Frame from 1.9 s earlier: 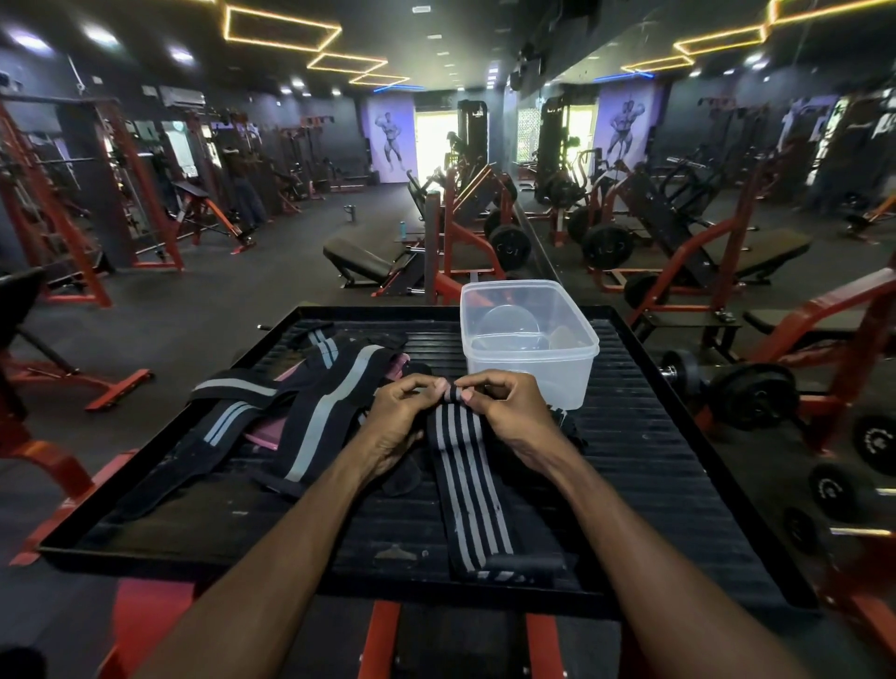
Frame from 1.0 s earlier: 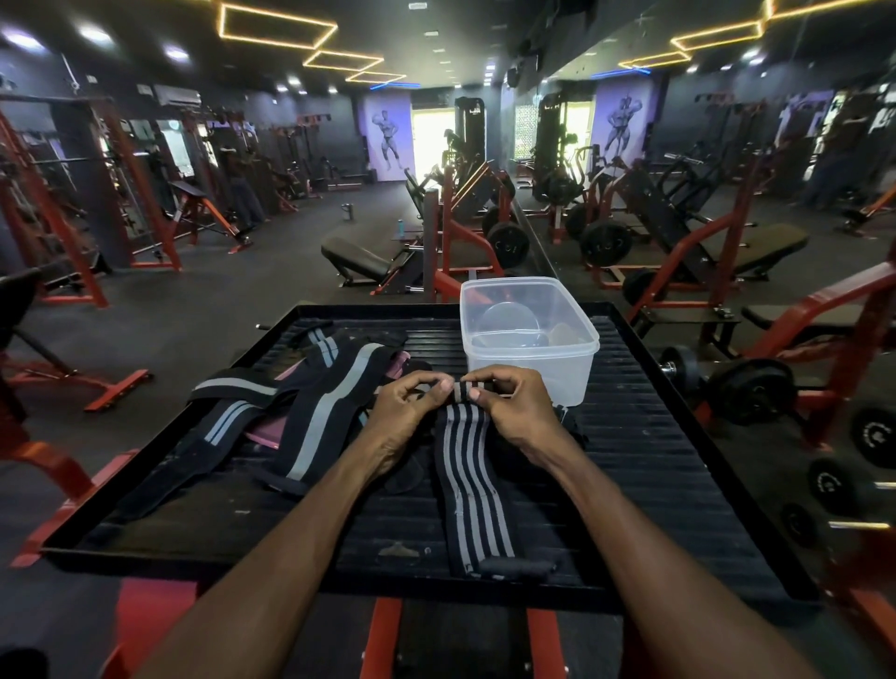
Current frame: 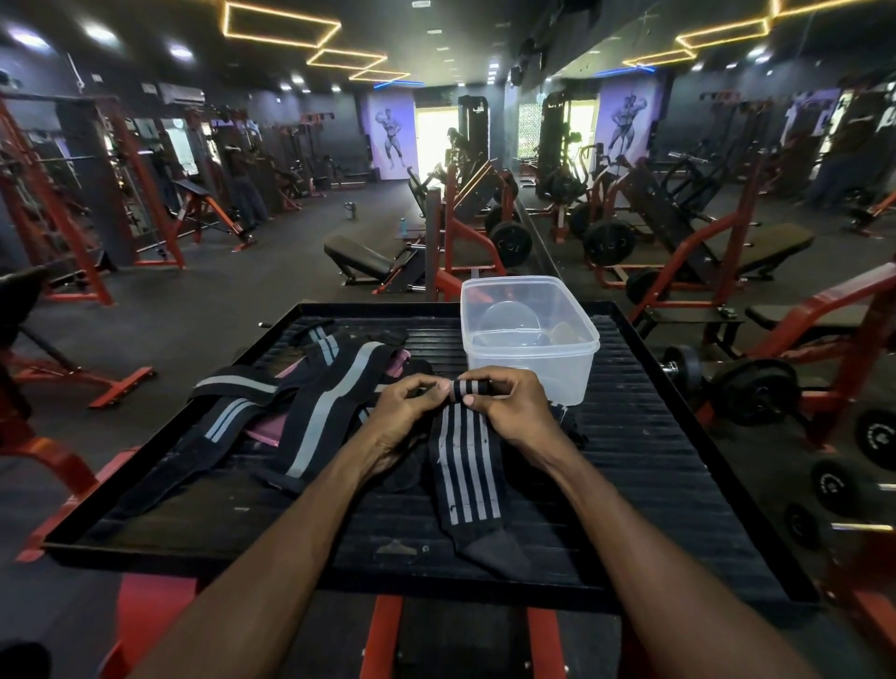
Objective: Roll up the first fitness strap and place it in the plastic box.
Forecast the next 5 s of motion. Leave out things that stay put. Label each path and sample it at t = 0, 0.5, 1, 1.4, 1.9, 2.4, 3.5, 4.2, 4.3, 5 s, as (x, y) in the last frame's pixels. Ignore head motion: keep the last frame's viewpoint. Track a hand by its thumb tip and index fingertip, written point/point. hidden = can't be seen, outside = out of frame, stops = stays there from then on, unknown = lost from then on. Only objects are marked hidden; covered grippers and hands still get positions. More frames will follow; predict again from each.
black wrist strap with four grey stripes: (469, 462) (464, 460) (461, 451) (453, 446) (462, 433) (463, 425) (436, 384) (440, 397) stops
left hand: (450, 387)/(452, 391) (453, 395)/(454, 389) (450, 394)/(449, 382) (451, 398)/(449, 382) (449, 388)/(447, 383) (452, 394)/(450, 383) (435, 389)/(427, 364) (441, 400)/(440, 374) (441, 401)/(441, 373) (450, 395)/(447, 371)
right hand: (463, 402)/(458, 381) (462, 393)/(461, 383) (462, 398)/(458, 380) (458, 395)/(458, 383) (460, 398)/(460, 376) (462, 393)/(460, 377) (455, 410)/(457, 401) (466, 378)/(472, 375) (463, 379)/(466, 374) (466, 382)/(465, 374)

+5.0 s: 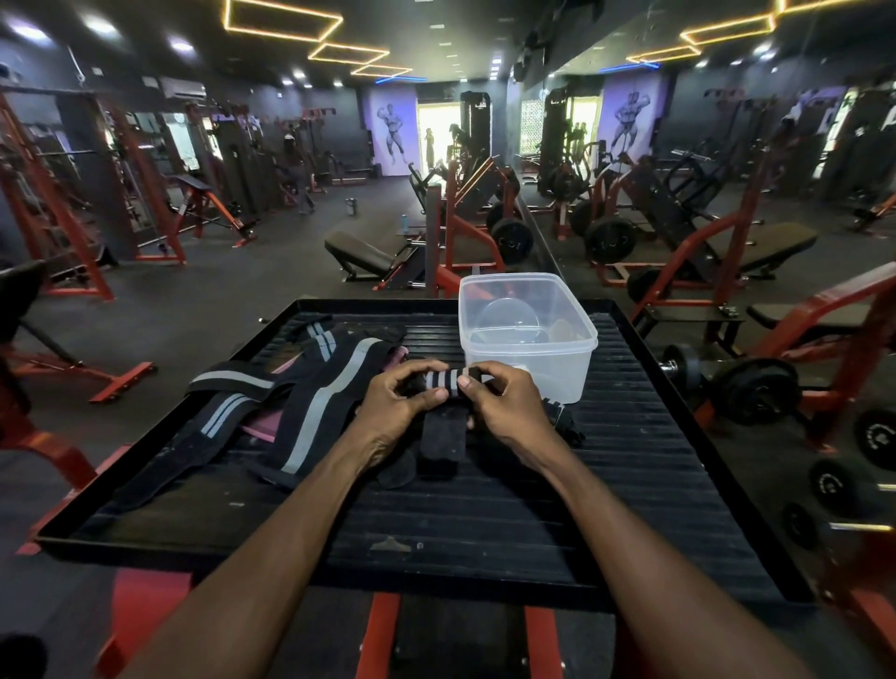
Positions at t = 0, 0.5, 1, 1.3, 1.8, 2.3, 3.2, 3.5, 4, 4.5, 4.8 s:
black wrist strap with four grey stripes: (442, 392) (442, 382) (444, 385) (454, 392) (455, 388) (474, 385) (474, 268) (473, 294) (473, 299) (472, 305) (472, 287)
left hand: (447, 391)/(444, 367) (448, 401)/(444, 374) (446, 390)/(443, 375) (452, 391)/(450, 385) (458, 397)/(452, 380) (462, 382)/(449, 347) (463, 298)/(457, 298) (461, 305)/(460, 299) (462, 299)/(462, 297) (465, 304)/(465, 307) (476, 297)/(473, 303)
right hand: (463, 379)/(461, 370) (455, 379)/(455, 379) (445, 383)/(453, 387) (454, 404)/(456, 381) (459, 407)/(463, 377) (462, 401)/(463, 375) (466, 291)/(472, 275) (466, 310)/(472, 301) (472, 314)/(471, 310) (489, 286)/(490, 292) (510, 355)/(532, 362)

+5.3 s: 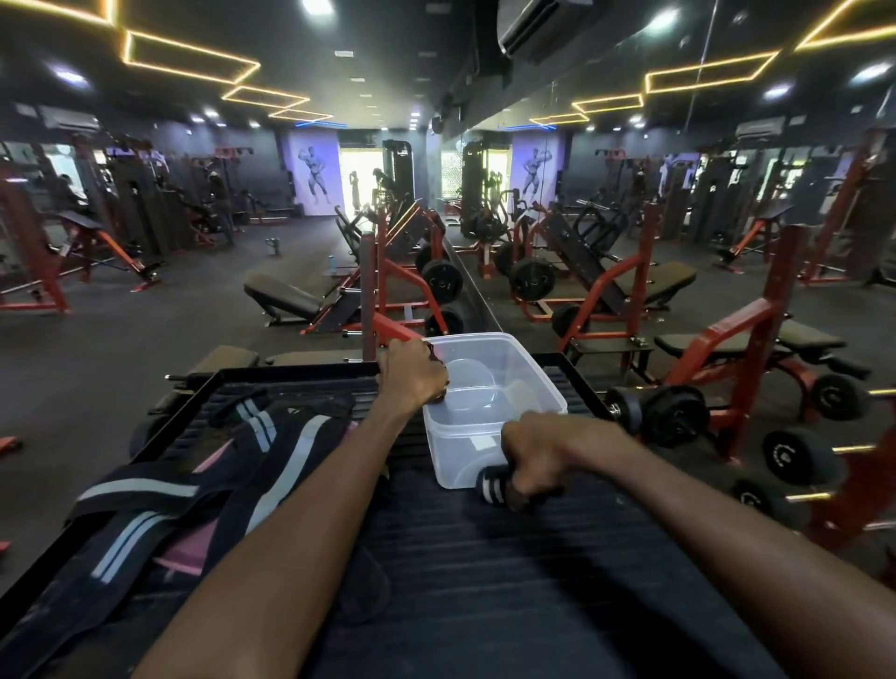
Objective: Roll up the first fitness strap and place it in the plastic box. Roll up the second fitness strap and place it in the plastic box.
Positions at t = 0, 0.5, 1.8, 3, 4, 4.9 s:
black wrist strap with four grey stripes: (435, 358) (430, 373) (429, 375) (429, 375) (429, 375) hidden
rolled black wrist strap with grey stripes: (498, 484) (475, 356) (453, 377) (453, 377) (453, 377) hidden
black strap with one wide grey stripe: (287, 472) (287, 472) hidden (318, 471) (301, 507) (302, 514)
left hand: (436, 366)/(433, 364) (424, 366)/(422, 365) (389, 359)/(389, 376) (294, 409)/(299, 415) (325, 455)/(306, 445) (398, 407)/(383, 412)
right hand: (516, 509)/(530, 482) (471, 359)/(475, 341) (425, 326)/(421, 323) (311, 463)/(289, 480) (364, 450)/(363, 459) (426, 387)/(415, 378)

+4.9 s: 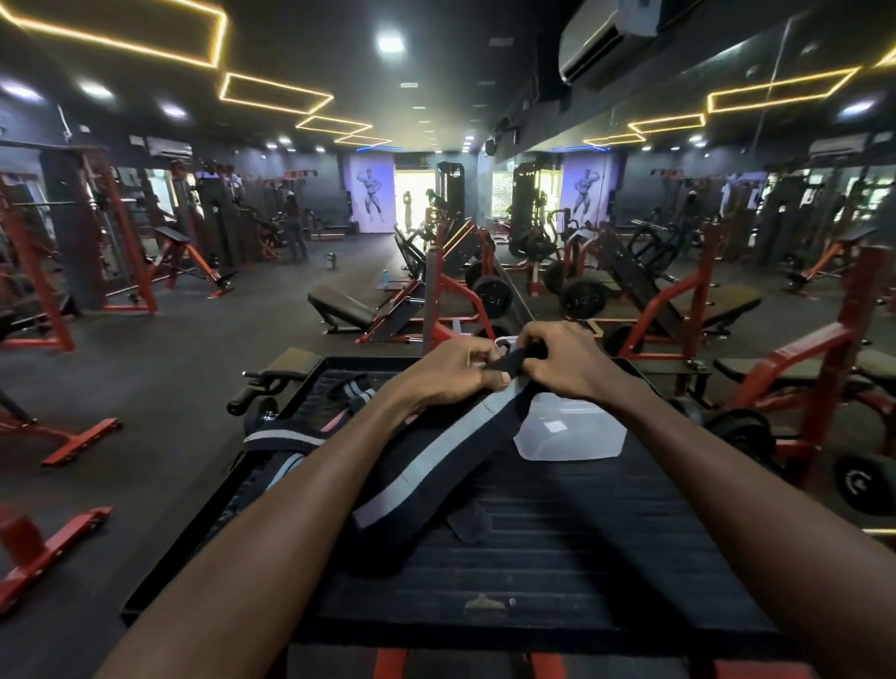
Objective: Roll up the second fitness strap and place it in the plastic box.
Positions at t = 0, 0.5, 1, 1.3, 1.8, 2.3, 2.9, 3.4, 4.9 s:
black strap with one wide grey stripe: (437, 451) (476, 451) (487, 488) (493, 485) (490, 483) (492, 472) (495, 439) (513, 450) (501, 499)
black strap with one wide grey stripe: (284, 438) (284, 438) (284, 438) (289, 438) (394, 434) (400, 488) (388, 527) stops
left hand: (509, 376)/(498, 379) (476, 375)/(472, 383) (438, 440)/(422, 428) (424, 444)/(406, 430) (432, 334)/(420, 347) (414, 395)/(408, 415) (470, 412)/(463, 454) (512, 426)/(519, 435) (485, 417)/(463, 457)
right hand: (529, 364)/(519, 357) (520, 356)/(518, 345) (502, 386)/(498, 384) (509, 400)/(503, 400) (513, 379)/(513, 380) (502, 379)/(500, 369) (509, 358)/(487, 344) (507, 328)/(487, 319) (484, 428)/(485, 434)

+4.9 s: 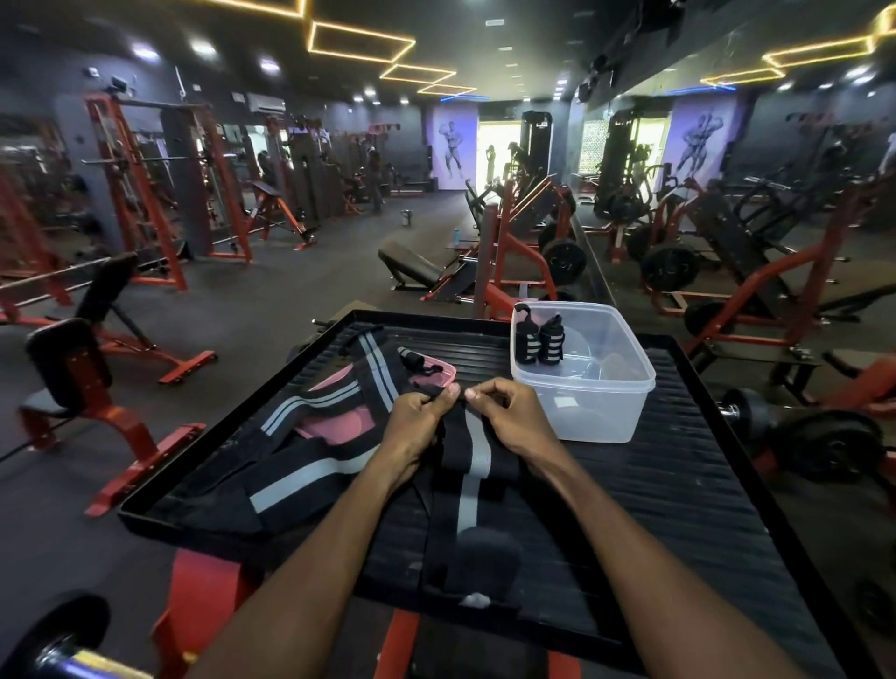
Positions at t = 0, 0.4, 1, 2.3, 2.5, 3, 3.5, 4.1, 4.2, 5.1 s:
black strap with one wide grey stripe: (476, 469) (475, 474) (472, 484) (470, 499) (471, 499) (474, 498) (471, 499) (474, 488) (471, 484) (470, 474)
left hand: (466, 383)/(450, 421) (466, 406)/(470, 400) (464, 405)/(467, 398) (462, 387)/(464, 380) (462, 388)/(464, 380) (469, 393)/(471, 385) (468, 389)/(472, 386) (467, 394)/(470, 388) stops
right hand: (469, 394)/(467, 400) (471, 409)/(469, 401) (478, 400)/(474, 397) (474, 392)/(471, 382) (478, 389)/(472, 384) stops

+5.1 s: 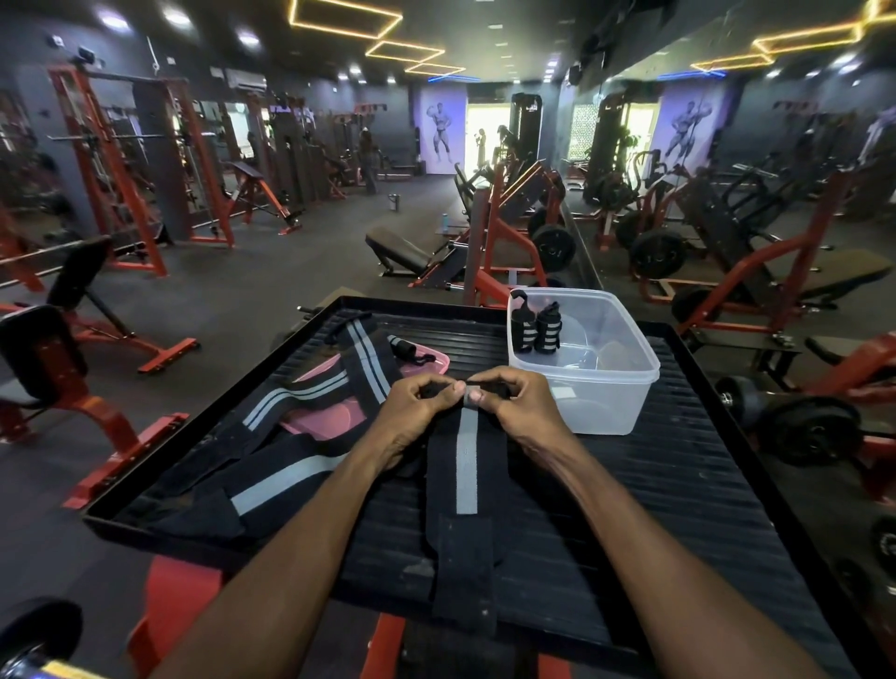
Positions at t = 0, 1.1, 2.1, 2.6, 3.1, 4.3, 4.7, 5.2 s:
black strap with one wide grey stripe: (468, 469) (462, 452) (464, 438) (475, 427) (472, 412) (469, 379) (462, 390) (473, 383)
left hand: (467, 388)/(466, 385) (456, 390)/(464, 371) (463, 387)/(466, 375) (463, 387)/(463, 384) (463, 381)/(465, 380) (464, 375)/(467, 371) (461, 407)/(457, 377) (456, 389)/(461, 375)
right hand: (467, 394)/(469, 382) (477, 374)/(474, 382) (469, 381)/(466, 377) (466, 392)/(468, 375) (469, 396)/(469, 373) (472, 381)/(471, 359) (463, 389)/(461, 378) (471, 382)/(473, 369)

